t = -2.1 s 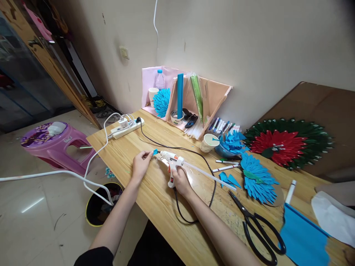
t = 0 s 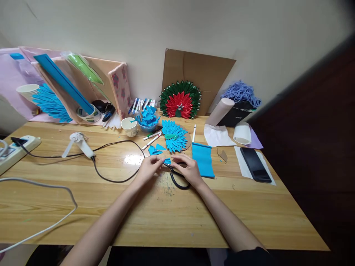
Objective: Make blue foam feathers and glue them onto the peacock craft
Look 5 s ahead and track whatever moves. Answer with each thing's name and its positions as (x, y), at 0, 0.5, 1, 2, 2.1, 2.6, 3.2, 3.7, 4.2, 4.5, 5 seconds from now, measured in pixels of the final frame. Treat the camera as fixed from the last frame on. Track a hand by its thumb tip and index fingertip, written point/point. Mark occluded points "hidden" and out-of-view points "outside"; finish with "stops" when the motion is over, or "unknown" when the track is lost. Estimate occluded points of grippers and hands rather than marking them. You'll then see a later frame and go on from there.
small blue foam feather piece: (167, 162) (168, 163) (169, 164) (168, 164) (168, 164) (168, 163) (168, 162) (167, 162) (142, 142) stops
left hand: (166, 159)/(164, 165) (168, 161)/(165, 166) (168, 162)/(167, 166) (167, 160)/(167, 163) (167, 159)/(166, 162) (166, 158)/(164, 164) (166, 158)/(164, 164) (166, 157)/(163, 165) (139, 139)/(140, 145) (152, 143)/(153, 142) (161, 146)/(158, 147)
right hand: (172, 165)/(171, 158) (172, 165)/(171, 163) (172, 165)/(171, 163) (173, 165)/(170, 164) (174, 164)/(170, 164) (173, 164)/(171, 165) (173, 165)/(172, 166) (174, 164)/(171, 164) (176, 161)/(172, 160) (174, 163)/(171, 162) (180, 168)/(179, 168)

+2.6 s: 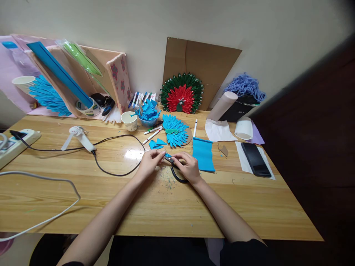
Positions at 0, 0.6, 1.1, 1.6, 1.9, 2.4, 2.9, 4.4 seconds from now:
small blue foam feather piece: (169, 157) (168, 156) (168, 156) (142, 136) stops
small blue foam feather piece: (161, 142) (161, 142) (161, 142) (161, 142) (161, 142) (162, 140) (172, 160) (173, 156)
large black scissors: (176, 169) (176, 169) (176, 169) (176, 169) (176, 169) (176, 164) (187, 159) (187, 160)
left hand: (167, 152)/(164, 159) (167, 152)/(165, 159) (166, 152)/(164, 159) (139, 133)/(140, 140) (153, 138)/(153, 136) (161, 141)/(159, 141) (173, 157)/(172, 160) (172, 157)/(174, 157)
right hand: (174, 158)/(172, 159) (174, 159)/(172, 160) (175, 158)/(172, 158) (177, 155)/(173, 154) (174, 157)/(171, 156) (180, 162)/(180, 162) (176, 157)/(172, 156) (177, 157)/(174, 157)

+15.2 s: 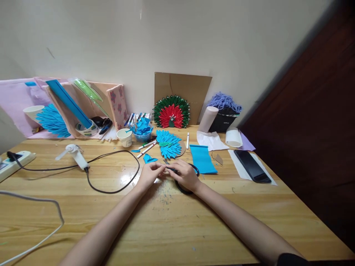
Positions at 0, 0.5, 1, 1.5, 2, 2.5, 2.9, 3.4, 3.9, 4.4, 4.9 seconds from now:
small blue foam feather piece: (166, 168) (169, 168) (173, 169) (173, 170) (170, 164) (159, 158) (169, 163) (167, 169) (165, 168) (167, 166) (167, 164)
large black scissors: (180, 174) (180, 174) (180, 174) (180, 174) (180, 174) (196, 171) (199, 167) stops
left hand: (168, 165)/(167, 169) (168, 170)/(167, 172) (167, 169)/(167, 172) (167, 171)/(165, 174) (165, 167)/(163, 171) (158, 161)/(157, 167) (167, 166)/(166, 173) (167, 167)/(165, 165) (166, 164)/(164, 168) (167, 165)/(165, 168) (170, 170)/(166, 168)
right hand: (169, 171)/(166, 168) (169, 170)/(168, 170) (169, 169)/(169, 169) (169, 170)/(170, 172) (172, 172)/(171, 167) (207, 180)/(204, 176) (169, 165)/(167, 160) (166, 171)/(166, 163) (166, 169)/(168, 162) (168, 167)/(170, 161) (168, 167)/(170, 161)

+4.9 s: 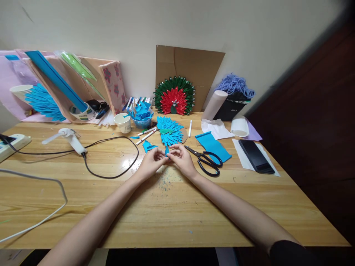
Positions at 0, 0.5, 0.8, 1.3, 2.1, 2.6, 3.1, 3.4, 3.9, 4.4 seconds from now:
right hand: (168, 155)/(170, 149) (169, 153)/(171, 148) (170, 152)/(172, 148) (168, 155)/(171, 150) (169, 153)/(169, 151) (168, 154)/(169, 154) stops

